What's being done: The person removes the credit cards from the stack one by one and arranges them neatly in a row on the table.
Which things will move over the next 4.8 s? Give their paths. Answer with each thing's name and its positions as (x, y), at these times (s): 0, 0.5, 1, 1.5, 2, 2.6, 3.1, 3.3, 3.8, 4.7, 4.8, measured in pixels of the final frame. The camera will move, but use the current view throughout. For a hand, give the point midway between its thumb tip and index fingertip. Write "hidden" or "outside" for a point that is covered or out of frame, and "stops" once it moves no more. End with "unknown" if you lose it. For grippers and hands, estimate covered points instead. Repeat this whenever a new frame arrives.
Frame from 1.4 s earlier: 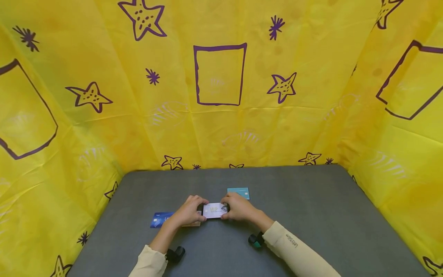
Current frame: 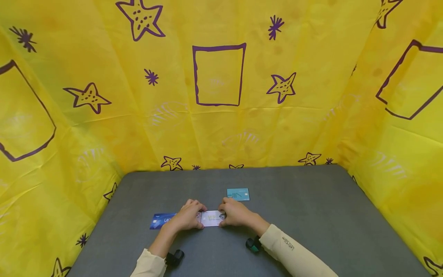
left hand: (202, 222) (202, 222) (202, 220) (202, 210) (209, 200) (222, 200) (227, 197) stops
right hand: (216, 222) (215, 222) (216, 218) (223, 208) (230, 200) (235, 196) (238, 197) stops

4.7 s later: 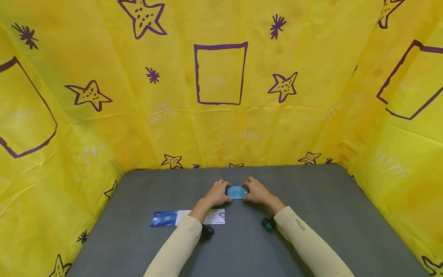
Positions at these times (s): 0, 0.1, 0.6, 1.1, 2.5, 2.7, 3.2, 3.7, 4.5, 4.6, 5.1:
teal VIP card: (237, 192) (237, 192) (237, 192) (237, 192) (234, 193) (234, 193) (234, 194) (235, 198) (236, 205) (237, 206) (238, 208)
left hand: (229, 194) (229, 194) (230, 194) (229, 194) (226, 196) (226, 196) (226, 197) (226, 200) (227, 207) (227, 208) (227, 213)
right hand: (240, 194) (240, 194) (239, 194) (239, 194) (237, 196) (237, 196) (237, 196) (238, 200) (240, 207) (240, 208) (240, 211)

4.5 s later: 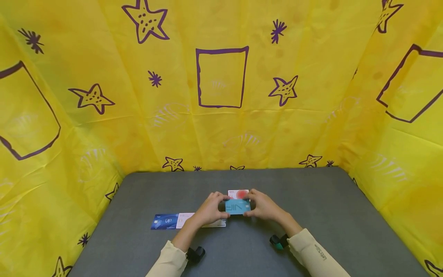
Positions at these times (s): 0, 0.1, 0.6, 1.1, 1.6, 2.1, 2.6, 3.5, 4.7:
teal VIP card: (237, 207) (238, 208) (239, 211) (238, 214) (239, 217) stops
left hand: (228, 209) (228, 210) (228, 215) (228, 218) (228, 221) (228, 222) (227, 222) (227, 221) (230, 200)
right hand: (241, 210) (241, 210) (241, 214) (241, 217) (241, 220) (241, 222) (243, 220) (242, 222) (243, 199)

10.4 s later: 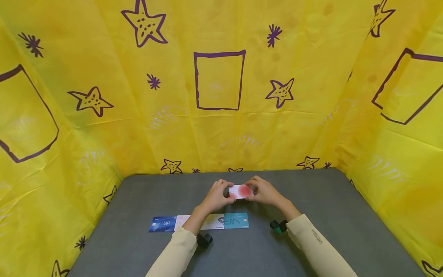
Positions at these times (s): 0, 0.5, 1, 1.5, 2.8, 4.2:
red and white card: (240, 192) (244, 194) (248, 198) (252, 202) (258, 213) (260, 220)
left hand: (232, 194) (235, 197) (239, 201) (243, 205) (248, 218) (249, 224)
right hand: (244, 194) (247, 196) (252, 200) (256, 205) (262, 216) (264, 223)

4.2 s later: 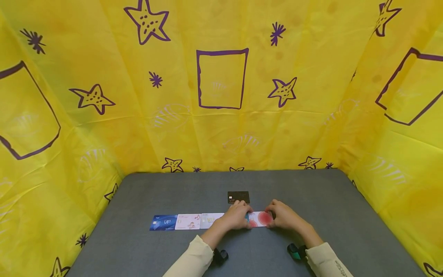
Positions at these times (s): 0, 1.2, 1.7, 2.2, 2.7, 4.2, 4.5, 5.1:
left hand: (250, 223) (239, 207) (231, 199) stops
right hand: (265, 222) (258, 206) (252, 200) (244, 199) stops

